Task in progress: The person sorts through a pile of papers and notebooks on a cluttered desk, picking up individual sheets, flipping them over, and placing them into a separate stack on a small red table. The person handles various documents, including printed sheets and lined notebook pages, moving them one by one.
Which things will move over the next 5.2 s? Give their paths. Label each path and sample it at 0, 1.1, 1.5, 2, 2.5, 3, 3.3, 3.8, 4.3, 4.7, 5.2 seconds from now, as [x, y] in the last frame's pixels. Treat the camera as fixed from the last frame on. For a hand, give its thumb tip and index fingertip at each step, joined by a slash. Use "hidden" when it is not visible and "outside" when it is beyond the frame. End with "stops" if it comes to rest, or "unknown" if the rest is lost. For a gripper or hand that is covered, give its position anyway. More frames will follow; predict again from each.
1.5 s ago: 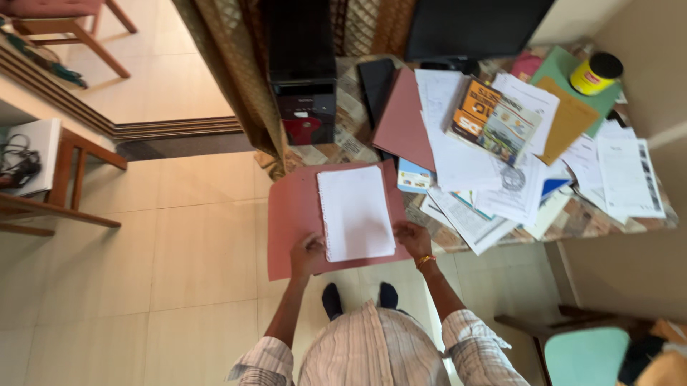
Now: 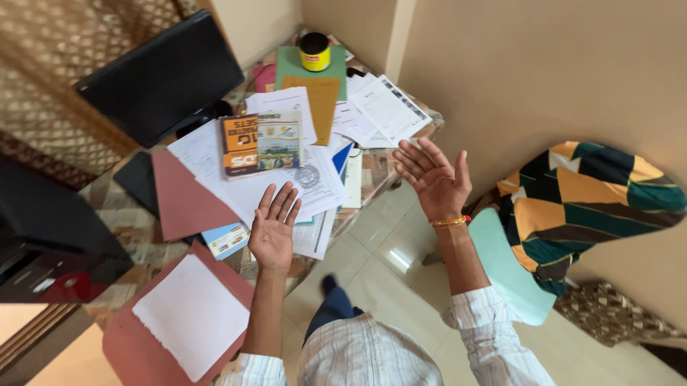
printed form with photo strip: [391, 109] [391, 109] [391, 109] [391, 109] [391, 109] [381, 106] [385, 107] [379, 69] [359, 66] [371, 92] [338, 170]
left hand: [255, 210]/[273, 186] [361, 31]/[369, 20] [366, 15]/[367, 8] [370, 46]/[366, 50] [376, 77]/[370, 85] [383, 78]/[373, 87] [389, 81]/[379, 87] [393, 66]/[382, 62] [421, 19]/[391, 25] [397, 61]/[381, 72] [394, 134]/[374, 135]
right hand: [466, 152]/[418, 140] outside outside outside [404, 37]/[397, 38] [403, 51]/[397, 50] [398, 52]/[394, 52] [400, 13]/[398, 15] outside [436, 18]/[429, 6] [428, 118]/[399, 95]

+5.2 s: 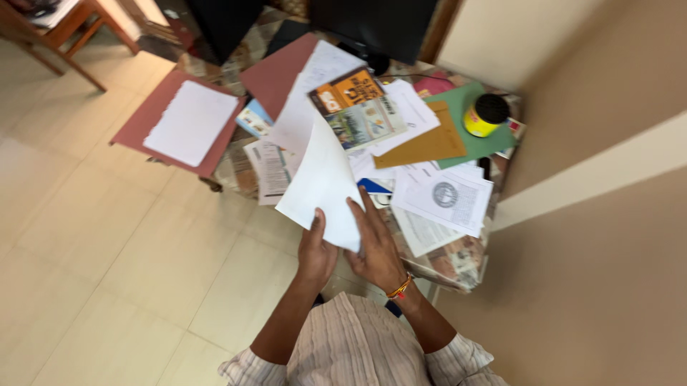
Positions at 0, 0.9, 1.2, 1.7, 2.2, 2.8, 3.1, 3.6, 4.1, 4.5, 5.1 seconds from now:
printed form with photo strip: [324, 188] [234, 128] [204, 103] [202, 68] [225, 95] [221, 110] [224, 115] [224, 115] [221, 114] stops
left hand: [315, 212]/[327, 198] [141, 178]/[133, 155] [105, 120]/[102, 104] [97, 57]/[96, 47] [126, 58]/[130, 50] [139, 74]/[144, 72] [143, 78]/[147, 75] [141, 77]/[144, 75] [136, 74]/[139, 71] [128, 60]/[137, 65] [161, 41]/[190, 52]
right hand: [350, 248]/[350, 201] [213, 129]/[211, 128] [179, 83]/[180, 85] [171, 41]/[171, 42] [198, 69]/[204, 76] [198, 83]/[202, 83] [196, 83]/[202, 83] [196, 82]/[200, 83] [193, 78]/[196, 76] [193, 86]/[196, 82] [240, 107]/[244, 98]

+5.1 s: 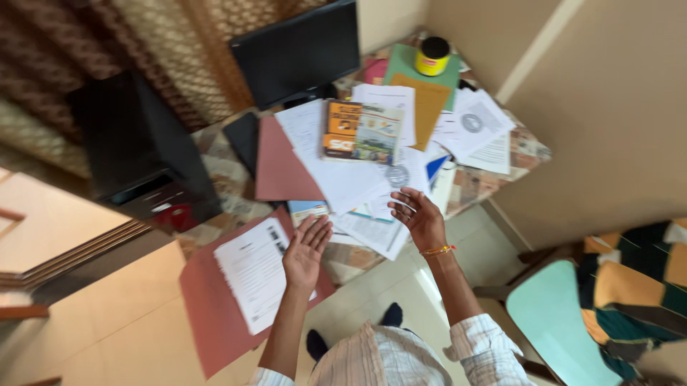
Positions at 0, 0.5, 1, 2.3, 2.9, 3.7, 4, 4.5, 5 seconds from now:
ruled sheet with round logo watermark: [473, 123] [473, 123] [473, 123] [473, 123] [469, 125] [471, 123] [471, 120] [517, 71] [523, 82]
left hand: [295, 232]/[313, 216] [440, 174]/[458, 165] [519, 101]/[533, 96] [490, 97]/[482, 100] [495, 108]/[484, 111] [502, 112]/[487, 114] [504, 113]/[489, 116] [524, 89]/[501, 86] [570, 43]/[566, 46]
right hand: [423, 194]/[405, 191] [622, 159]/[582, 150] outside/[664, 75] [530, 62]/[525, 56] [524, 74]/[525, 71] [526, 82]/[526, 74] [531, 78]/[531, 74] [593, 10]/[594, 6] outside

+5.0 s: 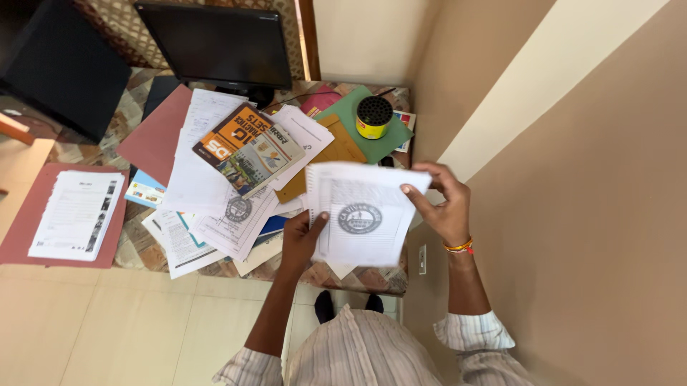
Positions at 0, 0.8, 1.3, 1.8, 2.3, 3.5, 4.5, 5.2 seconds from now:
ruled sheet with round logo watermark: [362, 214] [260, 220] [168, 233] [68, 260] [41, 216] [67, 187] [88, 205] [86, 204]
left hand: [327, 215]/[332, 214] [219, 284]/[213, 269] [91, 349]/[88, 334] outside outside outside outside outside
right hand: [404, 186]/[415, 167] [311, 246]/[305, 243] [178, 290]/[174, 281] [39, 322]/[37, 314] outside [7, 217]/[15, 212] [18, 228]/[29, 222] [16, 231]/[22, 229]

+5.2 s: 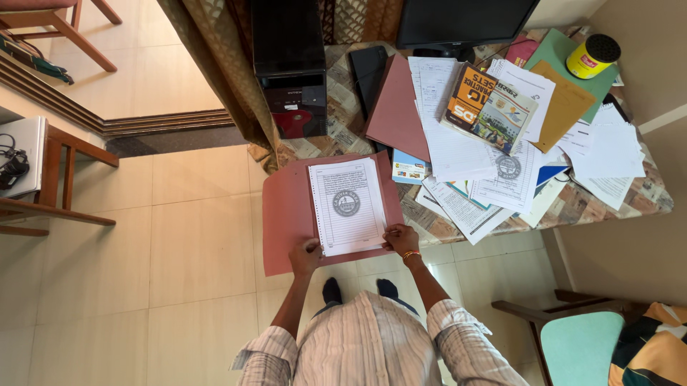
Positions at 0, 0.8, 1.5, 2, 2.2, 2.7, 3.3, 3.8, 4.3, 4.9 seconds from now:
lined notebook page with green tab: [609, 147] [609, 147] [609, 147] [609, 147] [609, 147] [609, 147] [609, 147] [615, 155] [605, 163] [614, 171]
left hand: [321, 245]/[319, 240] [336, 232]/[340, 228] [527, 214]/[551, 199] outside outside outside outside [664, 152]/[653, 150] [663, 158]/[646, 157] [674, 168]/[659, 168]
right hand: [385, 234]/[386, 232] [430, 233]/[421, 229] outside outside outside outside outside outside/[686, 103] [683, 131]/[680, 124] outside

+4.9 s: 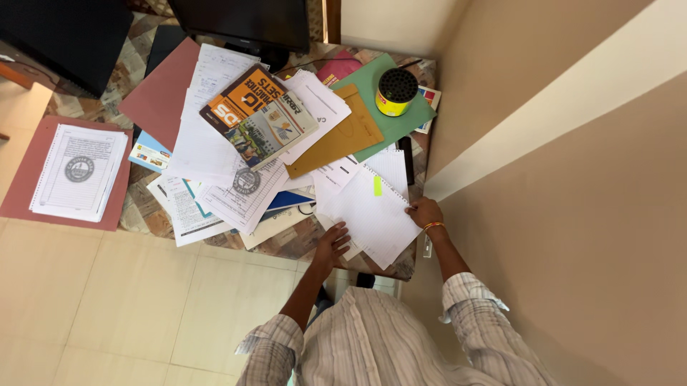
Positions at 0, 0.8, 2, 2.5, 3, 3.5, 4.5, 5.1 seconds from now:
lined notebook page with green tab: [376, 217] [382, 184] [293, 184] [301, 217] [219, 242] [164, 261] [11, 209] outside
left hand: [337, 227]/[344, 223] [342, 237]/[331, 213] [299, 233]/[251, 199] [256, 251]/[259, 245] [150, 284]/[158, 278] [74, 326]/[79, 316] outside outside
right hand: [403, 209]/[409, 206] [411, 206]/[404, 198] [338, 217]/[323, 224] [315, 207]/[301, 193] [238, 257]/[230, 237] [156, 272]/[160, 263] outside outside

